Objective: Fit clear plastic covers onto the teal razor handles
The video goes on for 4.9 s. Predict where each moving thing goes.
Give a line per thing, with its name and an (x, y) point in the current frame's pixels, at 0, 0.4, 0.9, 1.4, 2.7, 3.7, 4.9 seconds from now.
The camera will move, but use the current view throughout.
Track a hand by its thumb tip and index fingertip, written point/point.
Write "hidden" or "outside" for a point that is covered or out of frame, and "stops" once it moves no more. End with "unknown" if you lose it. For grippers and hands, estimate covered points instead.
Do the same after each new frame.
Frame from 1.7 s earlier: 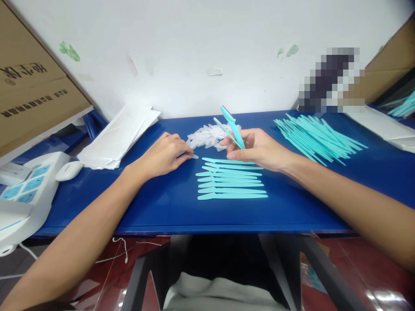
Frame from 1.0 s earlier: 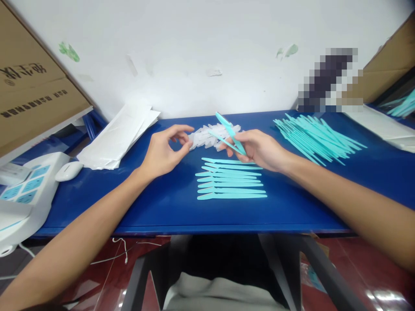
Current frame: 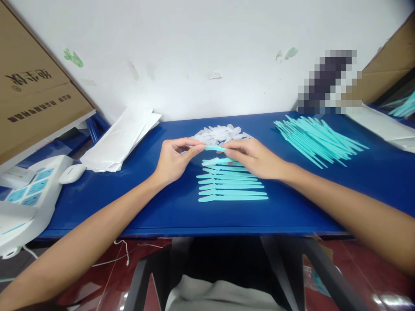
pair of teal razor handles: (222, 149) (224, 149) (227, 157) (238, 157) stops
teal razor handle: (229, 164) (229, 164) (229, 164) (228, 163) (232, 139) (226, 136) (227, 152)
teal razor handle: (233, 168) (233, 168) (233, 168) (230, 168) (233, 137) (233, 131) (230, 136)
clear plastic cover: (207, 148) (214, 149) (217, 157) (218, 155) (218, 155) (218, 155) hidden
clear plastic cover: hidden hidden (183, 153) (192, 159) (188, 139) (197, 141) (210, 158)
left hand: (206, 147)/(204, 147) (191, 144)/(194, 142) (184, 156)/(181, 155) (193, 160)/(192, 160) (182, 138)/(192, 141) (197, 145)/(198, 147) (192, 152)/(193, 149)
right hand: (224, 152)/(219, 159) (232, 149)/(227, 149) (233, 154)/(233, 152) (235, 169)/(234, 165) (241, 149)/(243, 149) (242, 135)/(233, 135) (238, 139)/(232, 136)

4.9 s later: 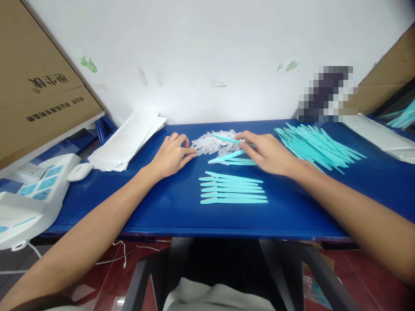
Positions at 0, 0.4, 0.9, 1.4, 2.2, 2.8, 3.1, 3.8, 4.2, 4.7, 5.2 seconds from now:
teal razor handle: (230, 156) (228, 162) (228, 162) (228, 162) (221, 165) (236, 160) (235, 161) (233, 166) hidden hidden hidden
teal razor handle: (232, 141) (232, 147) (230, 148) (229, 150) (230, 153) (238, 158) (238, 160) (237, 164) hidden hidden hidden
clear plastic cover: (198, 152) (197, 144) (198, 144) (202, 146) (215, 151) (220, 157) (221, 158) hidden hidden hidden hidden
left hand: (195, 155)/(196, 153) (195, 144)/(197, 144) (196, 146)/(196, 146) (200, 151)/(200, 144) (211, 162)/(217, 143) (203, 156)/(209, 155) (203, 159)/(209, 158) (208, 161)/(212, 160) (197, 155)/(199, 152) (202, 177)/(197, 173) (206, 179)/(204, 177)
right hand: (240, 144)/(234, 141) (241, 150)/(238, 151) (240, 150)/(234, 151) (239, 151)/(238, 156) (231, 156)/(227, 158) (242, 163)/(249, 164) (240, 164)/(245, 160) (238, 169)/(236, 167) (234, 185)/(231, 177) (233, 176)/(236, 180) (238, 178)/(237, 178)

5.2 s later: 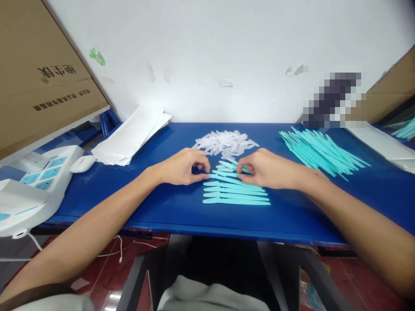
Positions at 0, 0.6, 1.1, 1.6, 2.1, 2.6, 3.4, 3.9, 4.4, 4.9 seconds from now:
pair of teal razor handles: (232, 179) (232, 178) (229, 178) (230, 178) (232, 176) (233, 171) (234, 150) (233, 149) (236, 147) (234, 152)
left hand: (210, 177)/(207, 176) (214, 179)/(213, 179) (216, 175)/(211, 175) (214, 174)/(209, 173) (214, 173)/(215, 168) (215, 162)/(207, 168) (211, 162)/(225, 156) (204, 162)/(204, 162) (206, 163)/(207, 163) (208, 157)/(207, 157)
right hand: (241, 178)/(240, 179) (240, 179)/(239, 181) (234, 182)/(238, 183) (235, 183)/(241, 184) (239, 181)/(245, 185) (238, 174)/(243, 176) (240, 155)/(241, 159) (237, 155)/(239, 160) (244, 150)/(240, 148) (244, 154)/(237, 153)

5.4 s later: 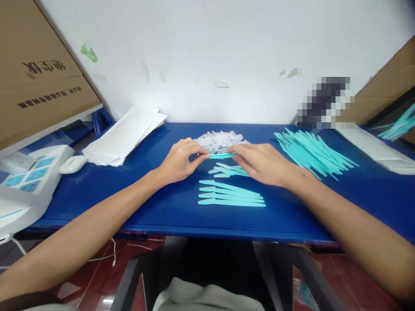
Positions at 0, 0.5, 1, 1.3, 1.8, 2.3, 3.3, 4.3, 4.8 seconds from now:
pair of teal razor handles: (226, 155) (224, 154) (236, 147) (235, 149) (245, 139) (241, 142) (230, 144) (224, 156) (235, 165)
clear plastic cover: (211, 155) (210, 154) (220, 145) (220, 147) hidden hidden hidden hidden hidden
clear plastic cover: hidden hidden (197, 152) (197, 157) (197, 159) (201, 137) (203, 143) (215, 154) (222, 160)
left hand: (208, 156)/(207, 157) (206, 152)/(209, 153) (198, 157)/(196, 156) (199, 163)/(196, 163) (197, 164)/(201, 163) (196, 144)/(205, 138) (203, 145)/(199, 142) (215, 158)/(216, 154) (198, 152)/(204, 151)
right hand: (235, 157)/(229, 156) (232, 156)/(228, 155) (242, 149)/(239, 145) (241, 150)/(237, 147) (247, 145)/(240, 142) (243, 151)/(237, 144) (237, 148)/(228, 146) (229, 157)/(222, 155) (240, 167)/(246, 169)

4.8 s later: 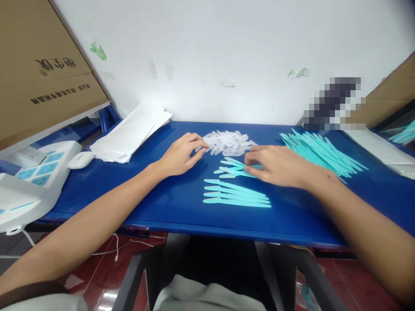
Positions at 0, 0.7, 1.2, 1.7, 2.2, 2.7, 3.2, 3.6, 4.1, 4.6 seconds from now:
pair of teal razor handles: (236, 189) (236, 189) (236, 189) (236, 189) (236, 189) (232, 189) (239, 177) (248, 136) (246, 139) (247, 141)
left hand: (204, 151)/(209, 150) (205, 153)/(205, 157) (204, 156)/(205, 160) (205, 156)/(207, 157) (206, 155)/(209, 155) (206, 155)/(208, 155) (206, 156)/(211, 152) (207, 158)/(215, 154) (208, 159)/(214, 159) (199, 158)/(214, 158)
right hand: (246, 167)/(251, 170) (242, 176)/(241, 164) (245, 176)/(237, 167) (250, 174)/(251, 168) (238, 192)/(243, 193) (240, 192)/(240, 192) (248, 183)/(250, 182) (252, 147)/(255, 144) (250, 144)/(245, 137) (247, 146)/(243, 135)

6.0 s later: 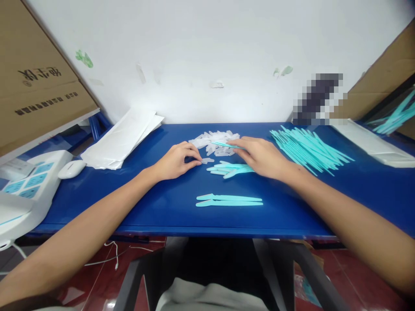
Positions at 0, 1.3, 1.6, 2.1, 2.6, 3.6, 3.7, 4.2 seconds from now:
pair of teal razor handles: (230, 146) (228, 148) (227, 151) (224, 159) (222, 160) (221, 160) stops
left hand: (202, 163)/(202, 164) (207, 161)/(210, 163) (204, 162)/(207, 163) (204, 161)/(205, 161) (204, 161)/(207, 160) (203, 162)/(206, 160) (203, 162)/(206, 160) (203, 158)/(209, 155)
right hand: (235, 149)/(227, 144) (237, 150)/(227, 144) (238, 153)/(226, 144) (236, 156)/(223, 157) (233, 158)/(222, 157) (232, 160)/(220, 157) (232, 160)/(221, 157) (230, 158)/(218, 155)

